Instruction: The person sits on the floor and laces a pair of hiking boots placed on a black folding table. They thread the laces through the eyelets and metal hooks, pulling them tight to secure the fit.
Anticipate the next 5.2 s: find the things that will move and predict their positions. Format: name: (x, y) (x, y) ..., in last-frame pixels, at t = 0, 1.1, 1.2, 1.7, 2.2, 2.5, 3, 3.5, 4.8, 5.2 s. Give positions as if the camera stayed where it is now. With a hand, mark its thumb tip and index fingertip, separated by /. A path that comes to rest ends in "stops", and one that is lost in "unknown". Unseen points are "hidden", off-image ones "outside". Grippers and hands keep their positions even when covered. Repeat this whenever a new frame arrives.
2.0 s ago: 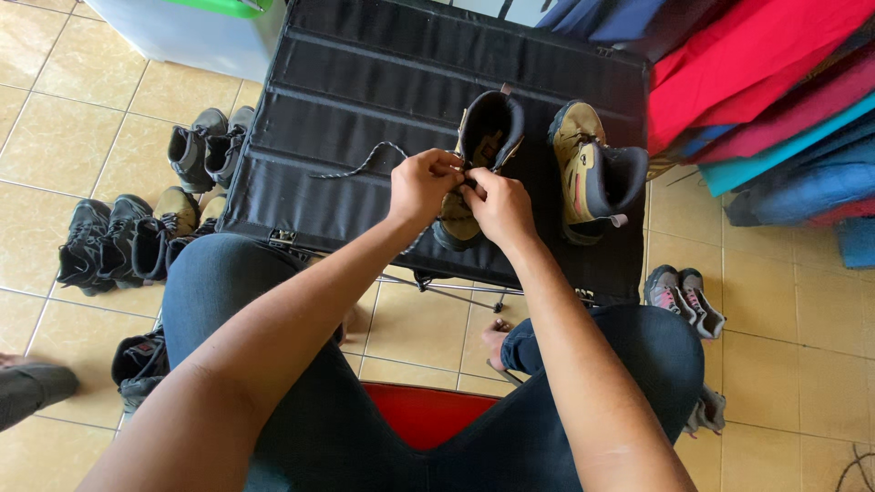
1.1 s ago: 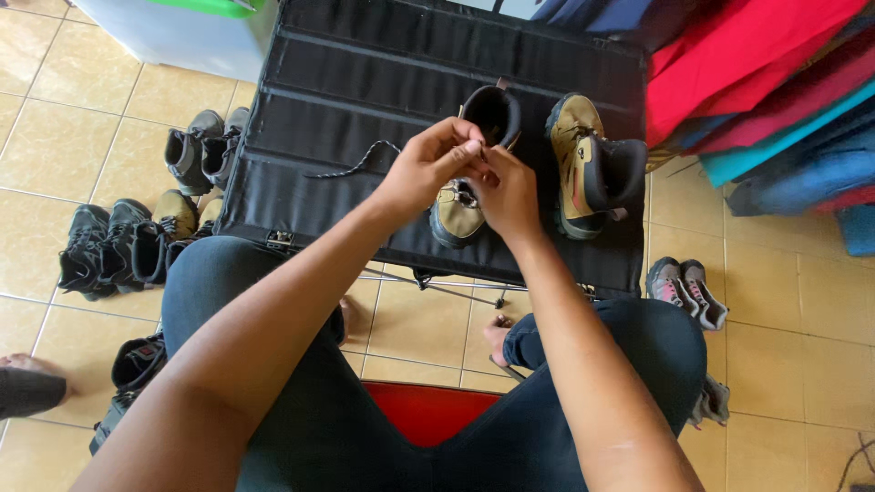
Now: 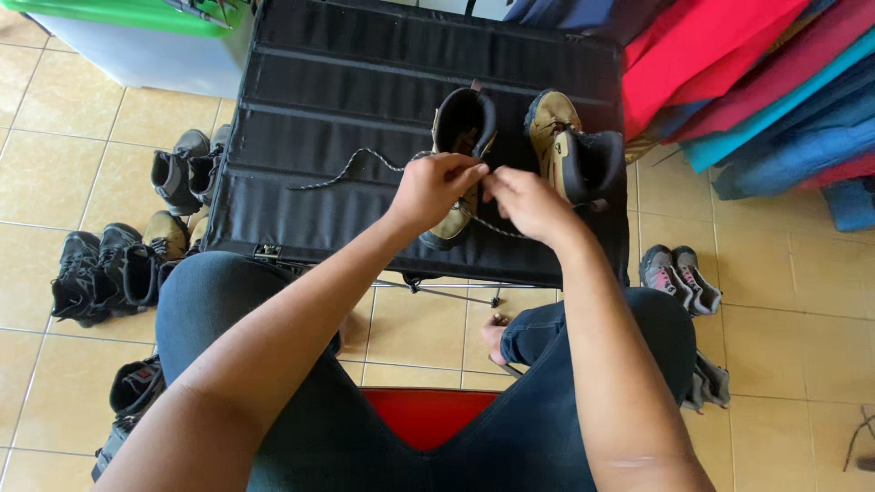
left hand: (484, 167)/(479, 165) (474, 168)/(466, 170) (471, 166)/(465, 169) (472, 171)/(469, 169) (470, 171)/(466, 168) (469, 170)/(468, 169) (470, 173)/(468, 170) (472, 167)/(467, 160) stops
right hand: (491, 182)/(485, 192) (476, 191)/(476, 186) (475, 187)/(474, 182) (478, 175)/(477, 176) (480, 183)/(492, 169) (475, 182)/(487, 170) (476, 179)/(494, 172) (475, 181)/(488, 168) (475, 179)/(483, 165) (475, 174)/(482, 148)

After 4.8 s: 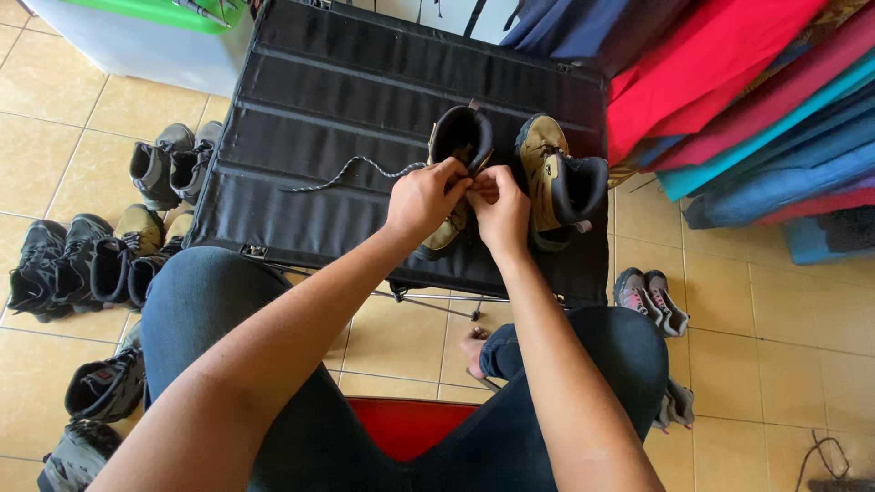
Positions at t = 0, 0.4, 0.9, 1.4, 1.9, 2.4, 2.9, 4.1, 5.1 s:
tan hiking boot: (454, 180) (453, 180) (454, 184) (455, 185) (454, 184) (454, 184) (450, 184) (436, 185) (443, 188)
black and white speckled shoelace: (461, 191) (457, 190) (463, 188) (478, 187) (460, 189) (463, 192) (445, 193) (420, 187) (426, 190)
left hand: (466, 185)/(460, 176) (463, 176)/(456, 172) (473, 144)/(484, 133) (445, 154)/(460, 148) (423, 137)/(434, 117) (457, 167)/(479, 168) (430, 152)/(437, 137) (412, 157)/(412, 145) (422, 168)/(421, 157)
right hand: (468, 193)/(476, 180) (469, 188)/(478, 163) (502, 142)/(496, 154) (680, 124)/(652, 114) (551, 159)/(541, 168) (511, 161)/(498, 168) (483, 167)/(478, 161) (445, 146)/(445, 152) (437, 152)/(447, 152)

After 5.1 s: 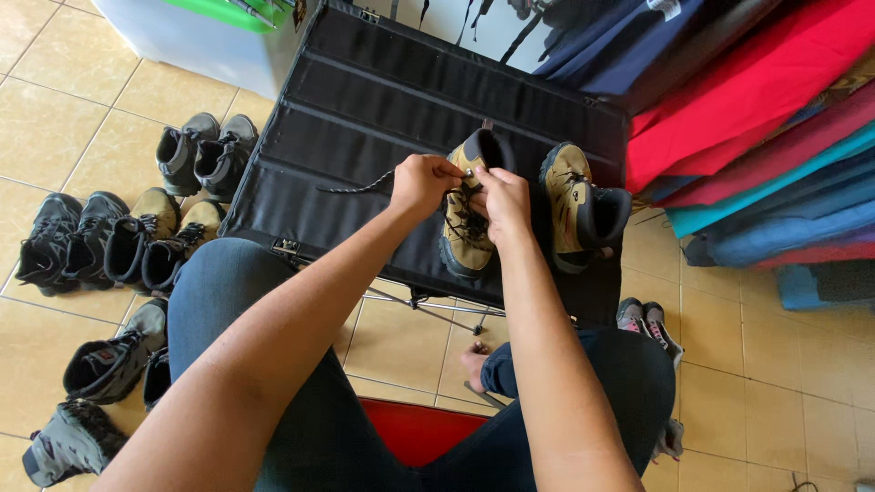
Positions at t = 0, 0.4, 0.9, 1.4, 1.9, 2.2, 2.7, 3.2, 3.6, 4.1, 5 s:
black and white speckled shoelace: (463, 202) (464, 204) (464, 203) (464, 201) (465, 201) (467, 202) (468, 206) (472, 203) (463, 197) (467, 195) (440, 202)
left hand: (462, 181)/(462, 171) (463, 183)/(463, 175) (463, 183)/(463, 173) (468, 180)/(464, 172) (472, 184)/(461, 171) (470, 182)/(461, 170) (460, 185)/(463, 170) (474, 169)/(468, 165) (447, 106)/(450, 113) (467, 110)/(464, 136) (427, 144)/(422, 116)
right hand: (474, 167)/(481, 169) (470, 169)/(480, 171) (472, 169)/(476, 170) (474, 168)/(475, 172) (476, 171)/(472, 175) (473, 169)/(470, 176) (478, 171)/(475, 175) (479, 175)/(473, 192) (481, 179)/(496, 192) (489, 167)/(486, 159) (447, 217)/(443, 197)

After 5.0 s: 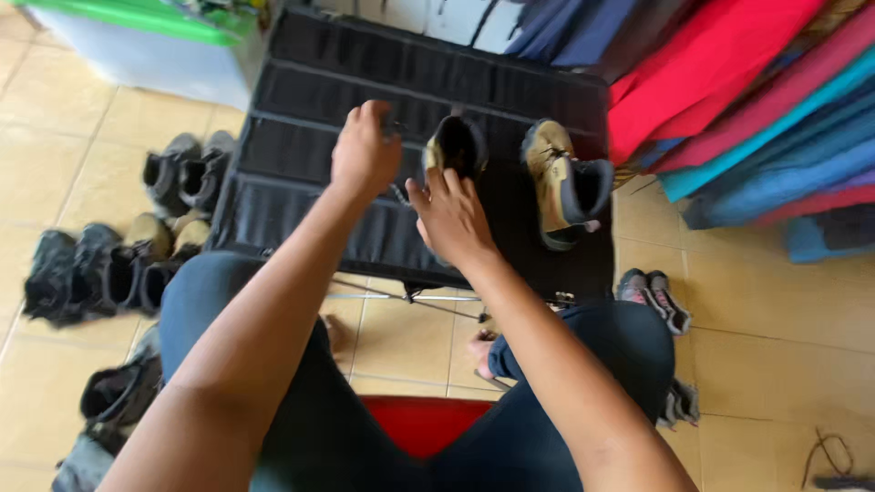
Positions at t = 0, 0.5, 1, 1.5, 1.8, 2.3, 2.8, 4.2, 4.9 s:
black and white speckled shoelace: (413, 195) (429, 177) (463, 185) (466, 192) (471, 198) stops
left hand: (394, 138)/(384, 110) (442, 166)/(446, 192) (436, 140)/(444, 134) (458, 187)/(482, 168) (458, 181)/(466, 171) (483, 181)/(489, 174) (485, 181)/(475, 157) (479, 176)/(467, 178) (480, 181)/(468, 179)
right hand: (420, 210)/(413, 190) (435, 200)/(451, 199) (489, 199)/(489, 196) (469, 204)/(480, 166) (509, 183)/(504, 194) (494, 188)/(487, 185) (505, 174)/(496, 179) (489, 191)/(485, 189) (483, 191)/(484, 190)

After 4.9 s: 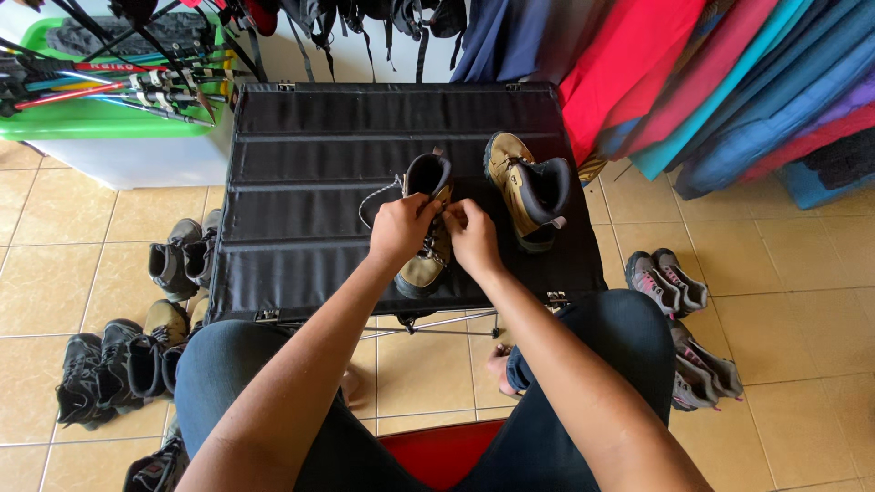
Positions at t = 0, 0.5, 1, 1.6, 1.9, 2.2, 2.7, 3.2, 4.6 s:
left hand: (439, 206)/(429, 206) (437, 205)/(430, 205) (436, 208)/(429, 206) (438, 212)/(431, 212) (438, 212)/(430, 208) (436, 201)/(428, 202) (415, 190)/(395, 196) (391, 167)/(381, 174) (425, 231)/(423, 199)
right hand: (445, 214)/(447, 213) (446, 209)/(453, 205) (444, 201)/(450, 198) (453, 200)/(452, 199) (545, 133)/(536, 137) (442, 218)/(454, 208) (502, 152)/(486, 174) (473, 180)/(478, 193) (428, 215)/(425, 215)

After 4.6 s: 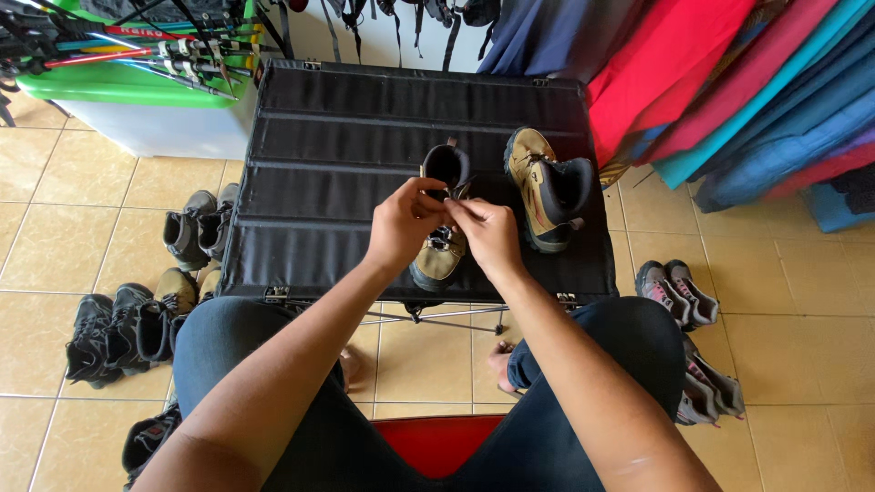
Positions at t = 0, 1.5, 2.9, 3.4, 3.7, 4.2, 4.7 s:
left hand: (444, 219)/(444, 187) (462, 229)/(467, 230) (447, 201)/(449, 195) (453, 204)/(456, 195) (444, 195)/(446, 193) (445, 201)/(439, 197) (446, 202)/(443, 193)
right hand: (447, 204)/(444, 203) (476, 185)/(470, 188) (471, 196)/(473, 190) (463, 189)/(467, 195) (465, 183)/(454, 203) (450, 207)/(450, 191) (457, 203)/(449, 202)

